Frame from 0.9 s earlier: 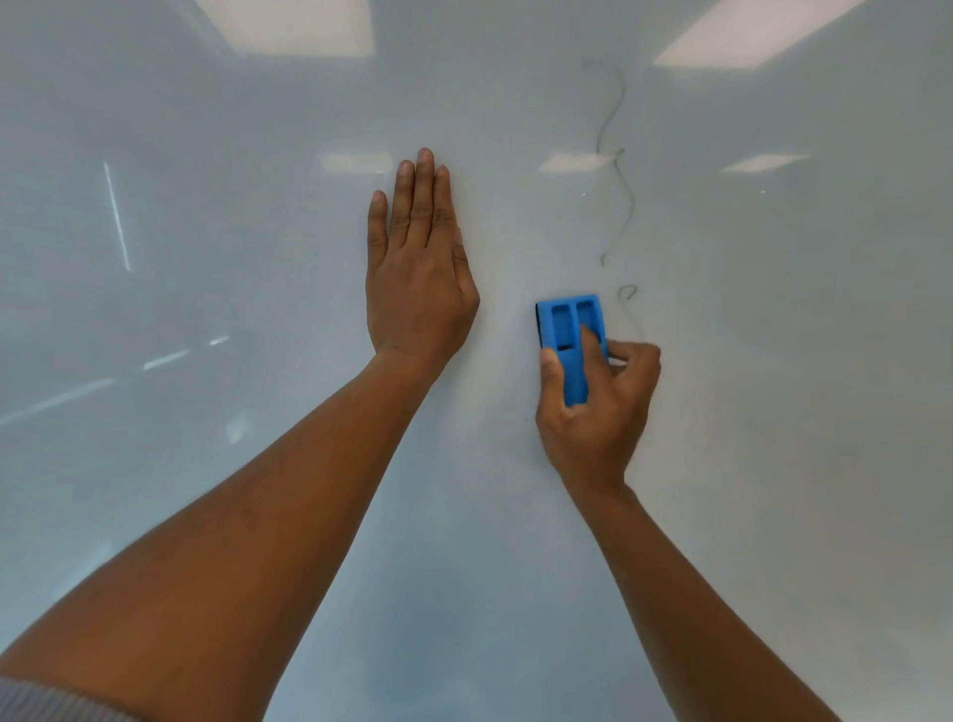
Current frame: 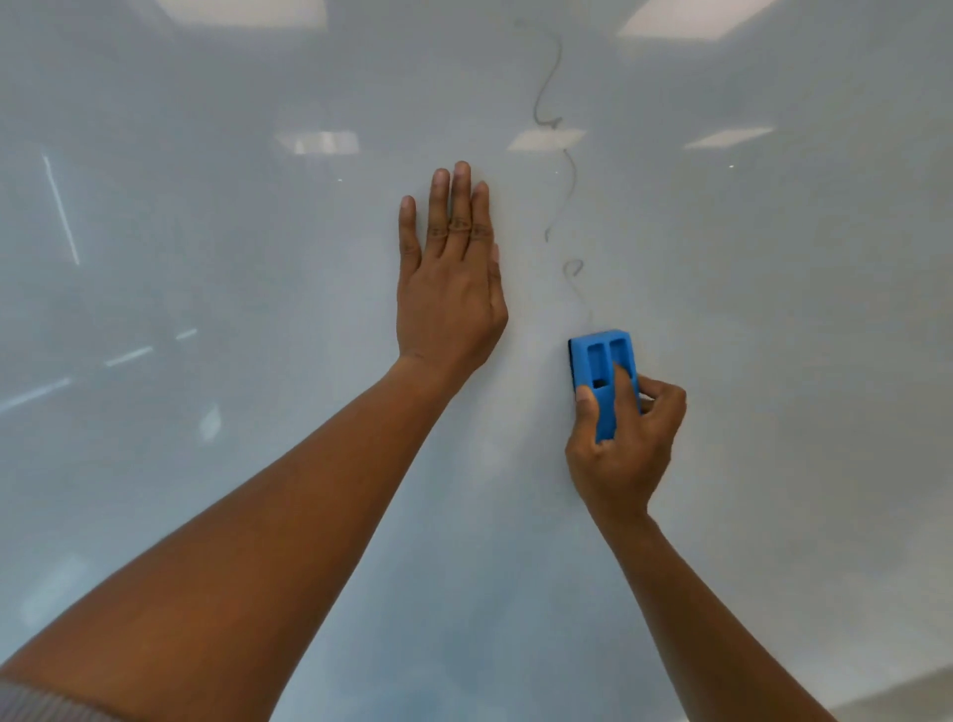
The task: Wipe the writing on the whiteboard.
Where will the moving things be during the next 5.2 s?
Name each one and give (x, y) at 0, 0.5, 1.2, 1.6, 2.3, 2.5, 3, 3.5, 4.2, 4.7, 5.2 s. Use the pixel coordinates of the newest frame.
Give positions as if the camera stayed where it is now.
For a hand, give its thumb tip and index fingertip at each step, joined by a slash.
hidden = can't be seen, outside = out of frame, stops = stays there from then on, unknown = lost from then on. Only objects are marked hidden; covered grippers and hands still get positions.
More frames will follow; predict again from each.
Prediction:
blue whiteboard eraser: (606, 386) (593, 380) (589, 157) (598, 98) (498, 58) (563, 108) (491, 96) (320, 24) outside (117, 284) outside
left hand: (483, 244)/(469, 178) (483, 244)/(468, 178) (483, 246)/(467, 180) (481, 246)/(467, 180) (487, 249)/(470, 185) (482, 248)/(468, 183) (475, 254)/(467, 196) (270, 246)/(253, 176) outside outside outside
right hand: (585, 387)/(617, 366) (574, 382)/(604, 362) (571, 159)/(601, 152) (576, 101)/(607, 104) (478, 65)/(510, 63) (542, 110)/(573, 105) (475, 111)/(501, 97) (289, 39)/(337, 33) outside (81, 296)/(135, 263) outside/(2, 387)

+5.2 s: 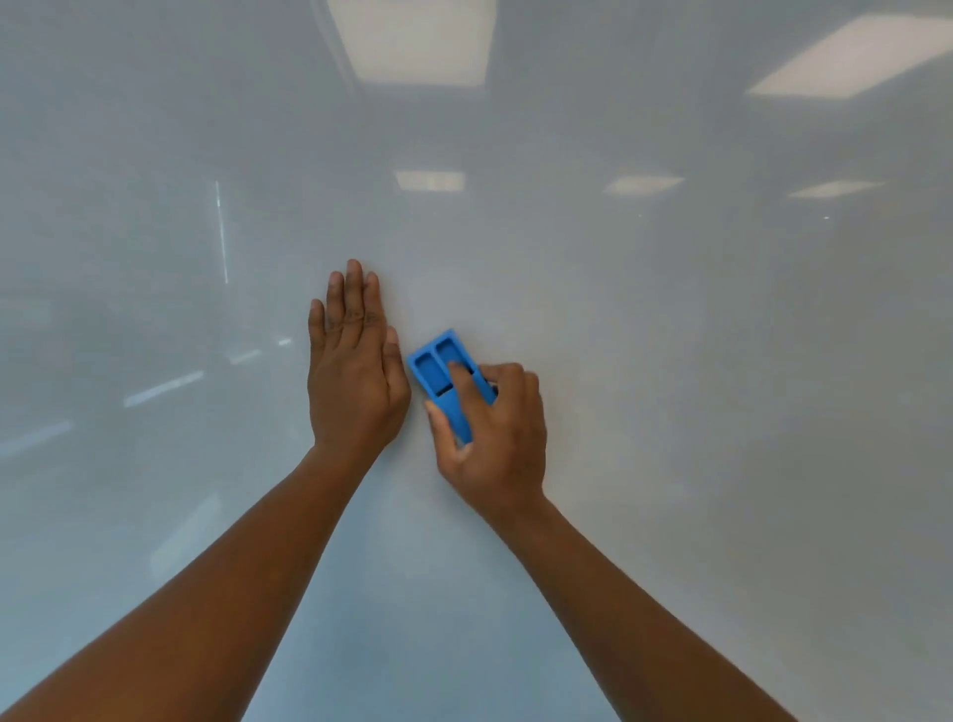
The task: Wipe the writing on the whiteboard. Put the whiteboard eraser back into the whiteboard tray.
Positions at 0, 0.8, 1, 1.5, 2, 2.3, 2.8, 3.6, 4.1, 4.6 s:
blue whiteboard eraser: (454, 386) (734, 283) (636, 343) (584, 530) (595, 649) (598, 701) outside outside outside outside
left hand: (381, 329)/(361, 273) (513, 344)/(502, 290) (527, 365)/(518, 312) (564, 545)/(563, 475) (580, 677)/(569, 609) outside/(557, 659) outside outside outside outside
right hand: (434, 404)/(461, 364) (708, 288)/(744, 274) (618, 357)/(642, 328) (580, 554)/(576, 513) (593, 692)/(582, 628) outside/(604, 676) outside outside outside outside

